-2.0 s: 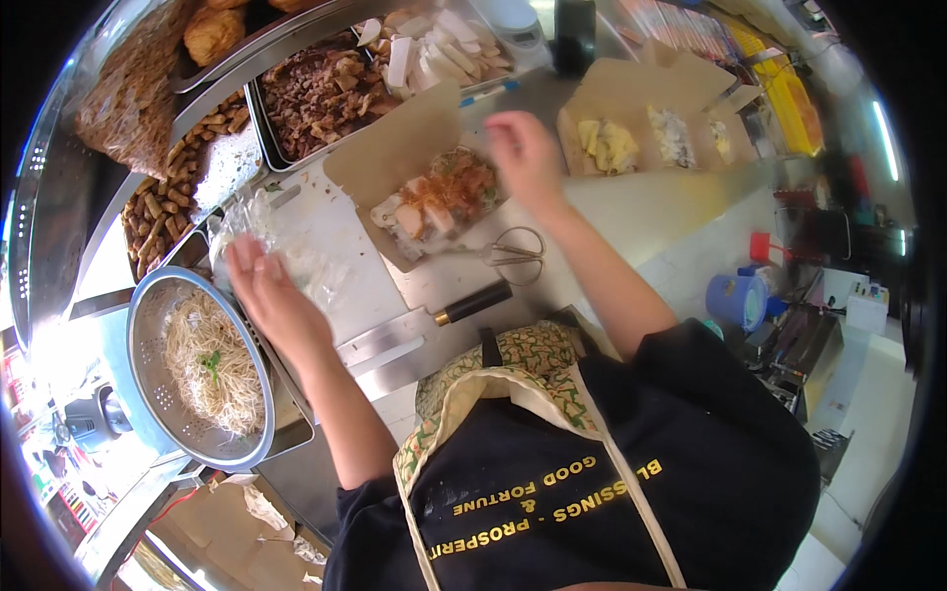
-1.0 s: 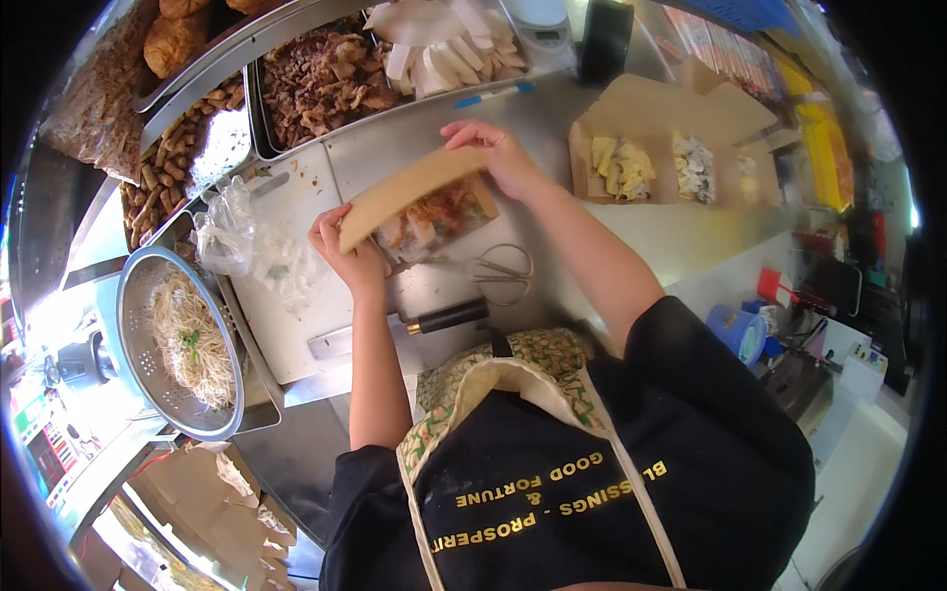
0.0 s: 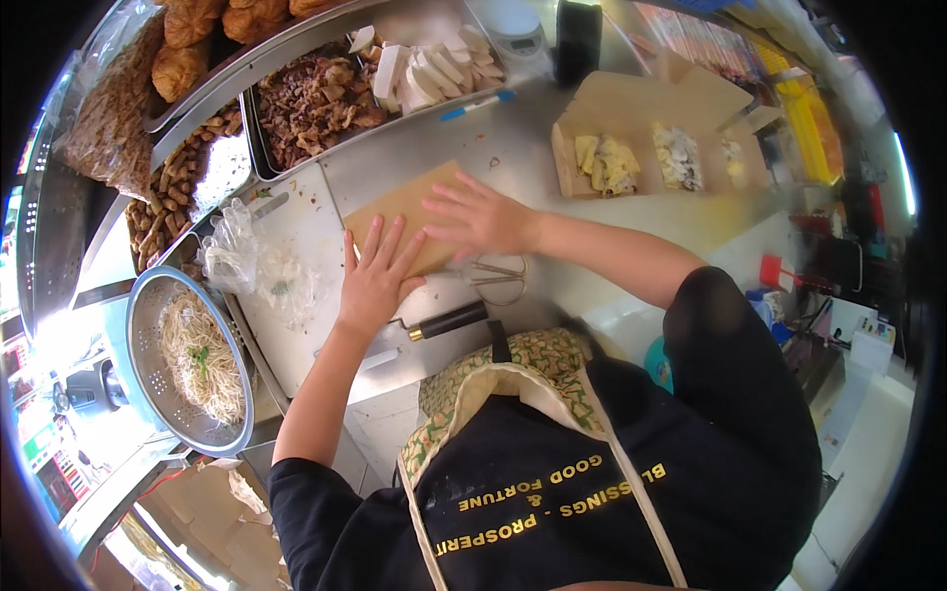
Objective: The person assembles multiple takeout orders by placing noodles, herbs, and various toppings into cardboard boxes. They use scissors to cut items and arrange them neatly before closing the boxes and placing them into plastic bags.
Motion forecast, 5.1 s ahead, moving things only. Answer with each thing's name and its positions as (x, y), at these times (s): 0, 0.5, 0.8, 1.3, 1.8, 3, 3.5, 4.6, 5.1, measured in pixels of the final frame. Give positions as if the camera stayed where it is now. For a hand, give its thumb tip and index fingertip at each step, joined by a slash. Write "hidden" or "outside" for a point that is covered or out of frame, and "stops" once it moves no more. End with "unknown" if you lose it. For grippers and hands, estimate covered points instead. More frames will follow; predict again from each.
cardboard takeout box of food with orange-brown toppings: (410, 222) (414, 212) (411, 208) (426, 202) (436, 189) (436, 189) (436, 189) (436, 189) (494, 252)
clear plastic carry bag: hidden hidden hidden hidden hidden (373, 181) (339, 235) (416, 160) (365, 155)
left hand: (421, 281)/(422, 233) (416, 268)/(419, 223) (364, 236)/(340, 216) (371, 217)/(359, 201) (408, 195)/(397, 162) (320, 199)/(337, 181) (290, 299)/(292, 307) (378, 240)/(346, 196) (339, 238)/(306, 184)
right hand: (460, 264)/(427, 231) (458, 250)/(428, 221) (456, 190)/(461, 159) (464, 172)/(466, 154) (766, 13)/(766, 7) (436, 181)/(420, 164) (367, 203)/(361, 241) (484, 180)/(488, 174) (555, 245)/(541, 219)

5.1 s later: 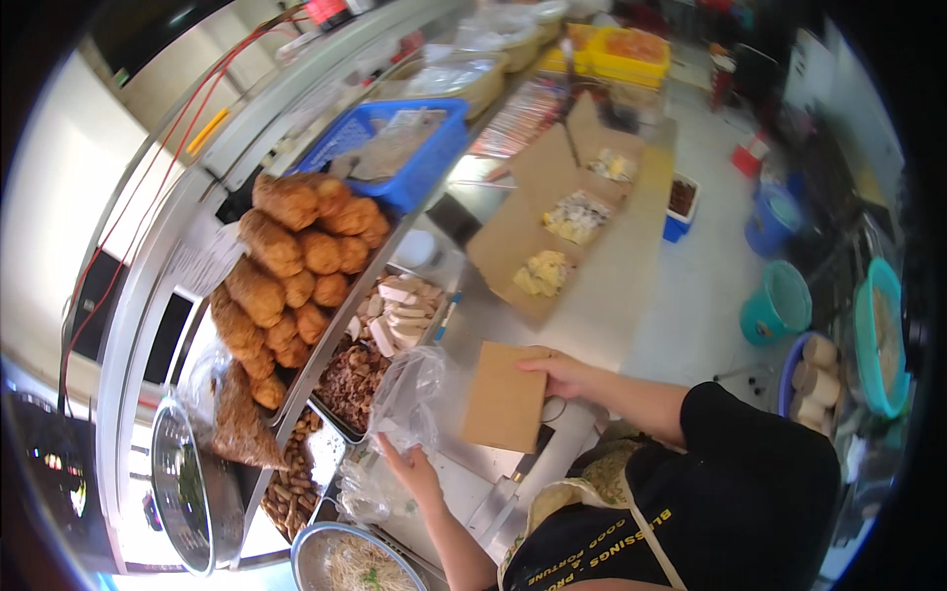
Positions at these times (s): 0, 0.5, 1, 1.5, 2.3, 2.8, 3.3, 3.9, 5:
cardboard takeout box of food with orange-brown toppings: (506, 396) (648, 387) (668, 252) (648, 217) (619, 237) stops
clear plastic carry bag: (408, 399) (528, 383) (626, 284) (630, 241) (609, 282) (609, 282) (609, 282) (626, 251) (615, 256)
small orange sauce packet: hidden hidden hidden hidden hidden hidden (627, 162) (607, 216) (633, 232)
wrapped chopsticks: hidden hidden hidden hidden hidden hidden hidden (488, 185) (636, 212)
left hand: (413, 449)/(377, 432) (616, 394)/(607, 336) (688, 292)/(657, 276) (661, 207)/(628, 194) (604, 213)/(591, 215) (610, 199)/(600, 205) (628, 203)/(603, 199) (617, 231)/(597, 220) (628, 239)/(608, 230)
right hand: (516, 366)/(507, 359) (638, 330)/(605, 345) (710, 211)/(699, 211) (667, 187)/(663, 182) (617, 45)/(615, 46) (603, 37)/(600, 35) (631, 159)/(624, 164) (490, 188)/(490, 183) (641, 183)/(625, 172)

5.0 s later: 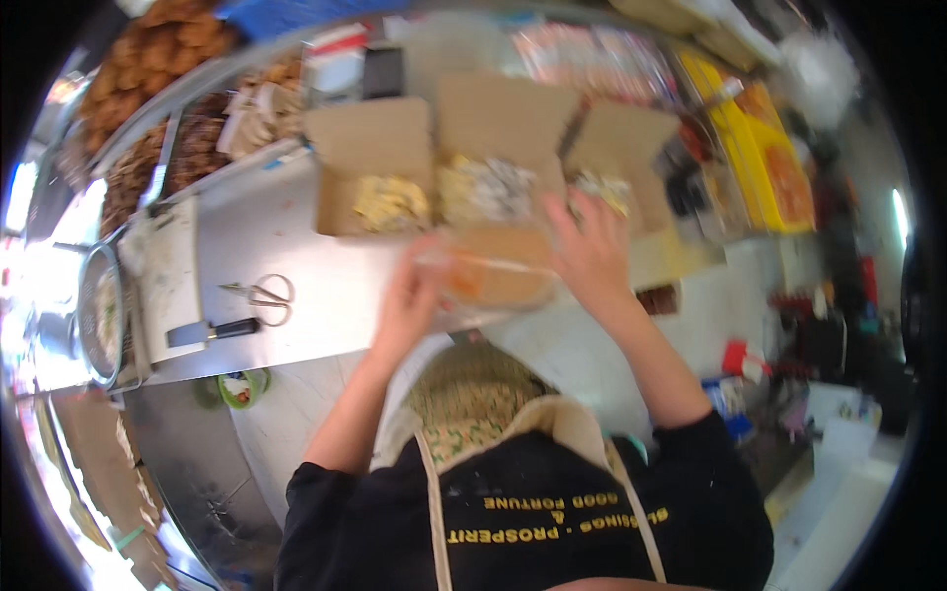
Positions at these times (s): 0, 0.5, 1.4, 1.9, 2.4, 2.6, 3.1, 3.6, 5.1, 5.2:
cardboard takeout box of food with orange-brown toppings: (496, 269) (347, 364) (70, 299) (55, 297) hidden hidden hidden hidden hidden hidden
clear plastic carry bag: (488, 272) (392, 321) (79, 291) (67, 292) hidden hidden hidden hidden hidden hidden
small orange sauce packet: (463, 278) (269, 442) (63, 305) hidden hidden hidden hidden hidden hidden hidden
wrapped chopsticks: (500, 264) (182, 277) (64, 293) hidden hidden hidden hidden hidden hidden hidden
left hand: (436, 275)/(434, 239) (251, 396)/(238, 332) (48, 293)/(49, 294) (50, 299)/(49, 292) (96, 360)/(109, 333) (172, 347)/(190, 325) (187, 255)/(202, 248) (213, 236)/(228, 217) (196, 335)/(216, 317) (175, 337)/(200, 321)
right hand: (569, 251)/(564, 215) (280, 441)/(231, 346) (131, 360)/(136, 356) (136, 373)/(144, 367) (129, 317)/(136, 309) (153, 186)/(158, 181) outside outside outside outside

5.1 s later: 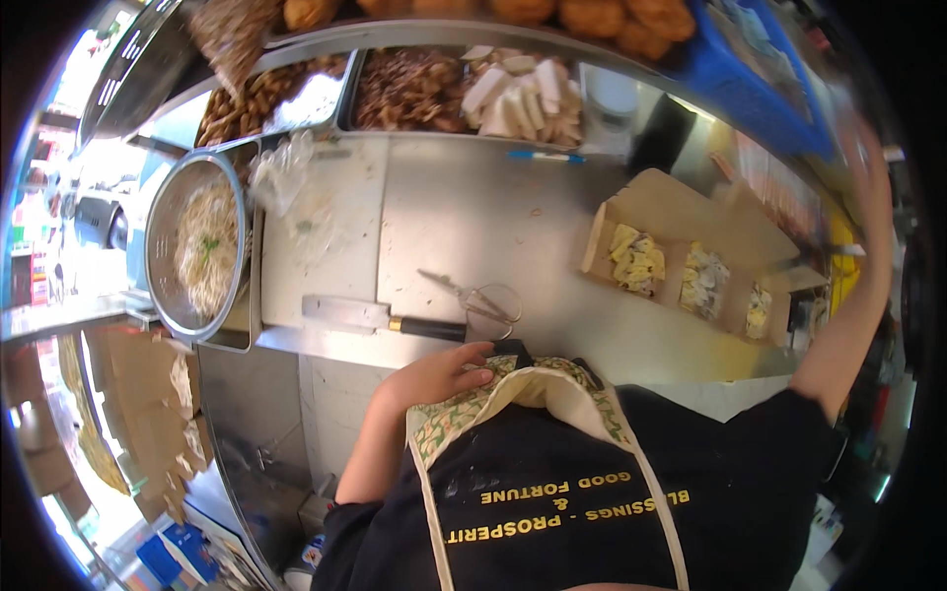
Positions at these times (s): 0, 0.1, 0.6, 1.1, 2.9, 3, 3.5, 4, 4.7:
open cardboard box with yellow rice rolls: (630, 257) (630, 257) (630, 257) (630, 257) (630, 257) (630, 257) (630, 257) (633, 260) (608, 255)
left hand: (493, 374)/(494, 344) (465, 373)/(474, 346) (220, 158)/(274, 154) (315, 257)/(266, 202) (531, 259)/(512, 197) (539, 245)/(526, 189) (542, 177)/(551, 176) (600, 244)/(587, 226) (572, 251)/(562, 244)
right hand: (844, 133)/(844, 111) (840, 233)/(841, 209) (538, 383)/(539, 358) (405, 384)/(414, 356) (618, 318)/(601, 275) (563, 346)/(550, 288) (546, 341)/(536, 321) (701, 272)/(717, 267) (747, 273)/(742, 272)

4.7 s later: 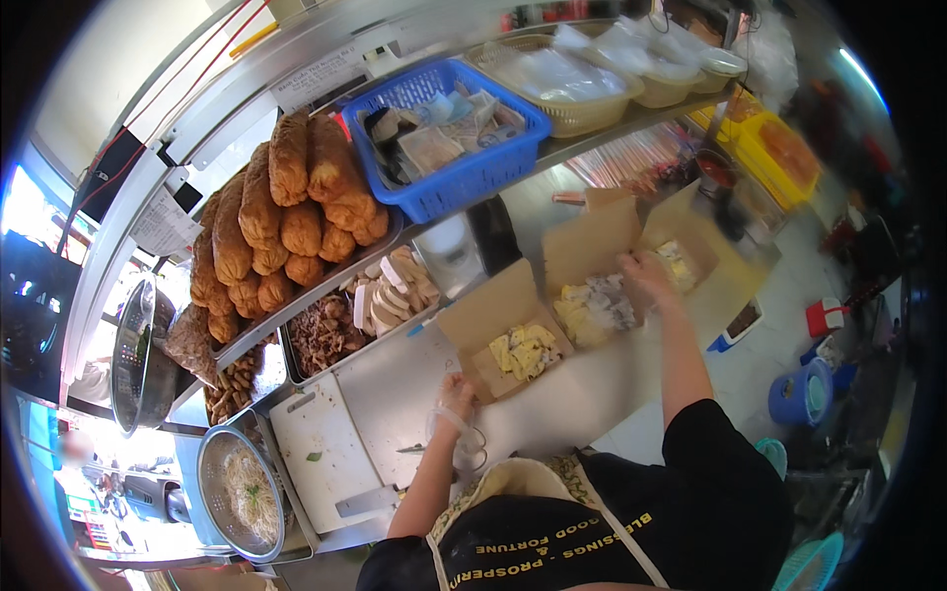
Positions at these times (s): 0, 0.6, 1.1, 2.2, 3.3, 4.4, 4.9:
open cardboard box with yellow rice rolls: (516, 355) (423, 395) (421, 402) (404, 413) stops
open cardboard box with yellow and white rice rolls: (596, 306) (498, 351) (482, 360) stops
open cardboard box with a smaller portion of white and yellow rice rolls: (676, 264) (591, 305) (565, 313) stops
metal scissors: (420, 449) (420, 449) (420, 449) (420, 449) (420, 449) (410, 458) (440, 462)
left hand: (474, 380)/(469, 379) (380, 414)/(375, 414) (426, 415)/(413, 402) (401, 423)/(398, 410) (377, 411)/(376, 407) (234, 513)/(230, 507) (120, 409)/(119, 402)
right hand: (628, 261)/(632, 260) (532, 316)/(530, 300) (419, 407)/(413, 391) (415, 387)/(417, 386) (413, 409)/(411, 407) (417, 470)/(417, 460) (448, 482)/(442, 461)

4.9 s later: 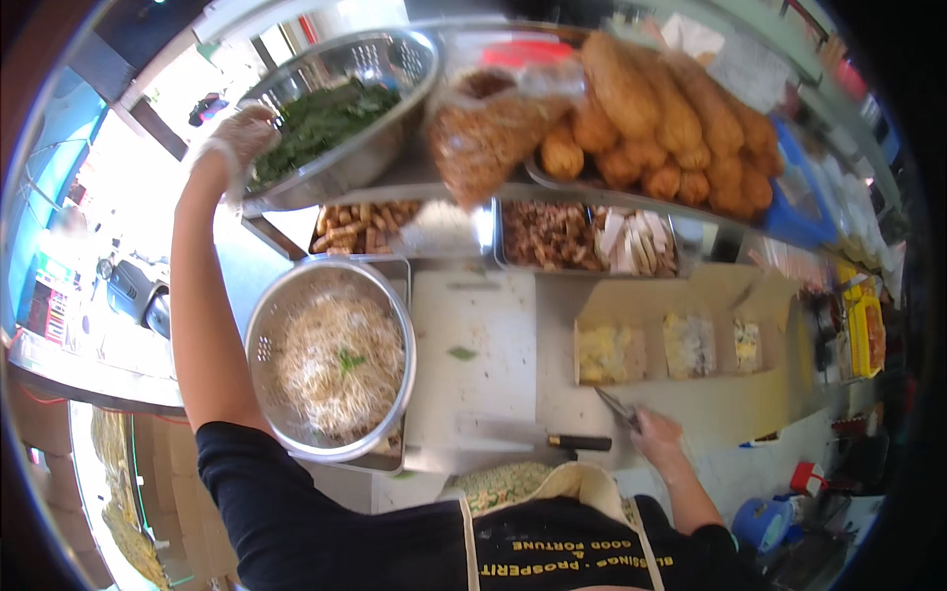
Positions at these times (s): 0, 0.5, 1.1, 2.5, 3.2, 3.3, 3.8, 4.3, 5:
metal scissors: (623, 412) (613, 423) (578, 394) (542, 416) (329, 379) (323, 379) (332, 373) (310, 389) (318, 382)
handful of green herbs: hidden hidden (312, 117) (245, 199) (299, 378) (308, 375) (318, 372) (298, 381) (297, 380)
left hand: (275, 137)/(273, 129) (290, 158)/(292, 151) (302, 131)/(318, 123) (243, 227)/(246, 202) (293, 389)/(299, 376) (307, 388)/(312, 377) (318, 382)/(324, 371) (298, 394)/(294, 370) (298, 387)/(305, 381)
right hand: (632, 434)/(636, 412) (608, 441)/(617, 422) (573, 407)/(576, 383) (537, 456)/(546, 424) (311, 410)/(346, 388) (313, 406)/(346, 384) (315, 398)/(344, 380) (294, 418)/(323, 396) (302, 409)/(334, 395)

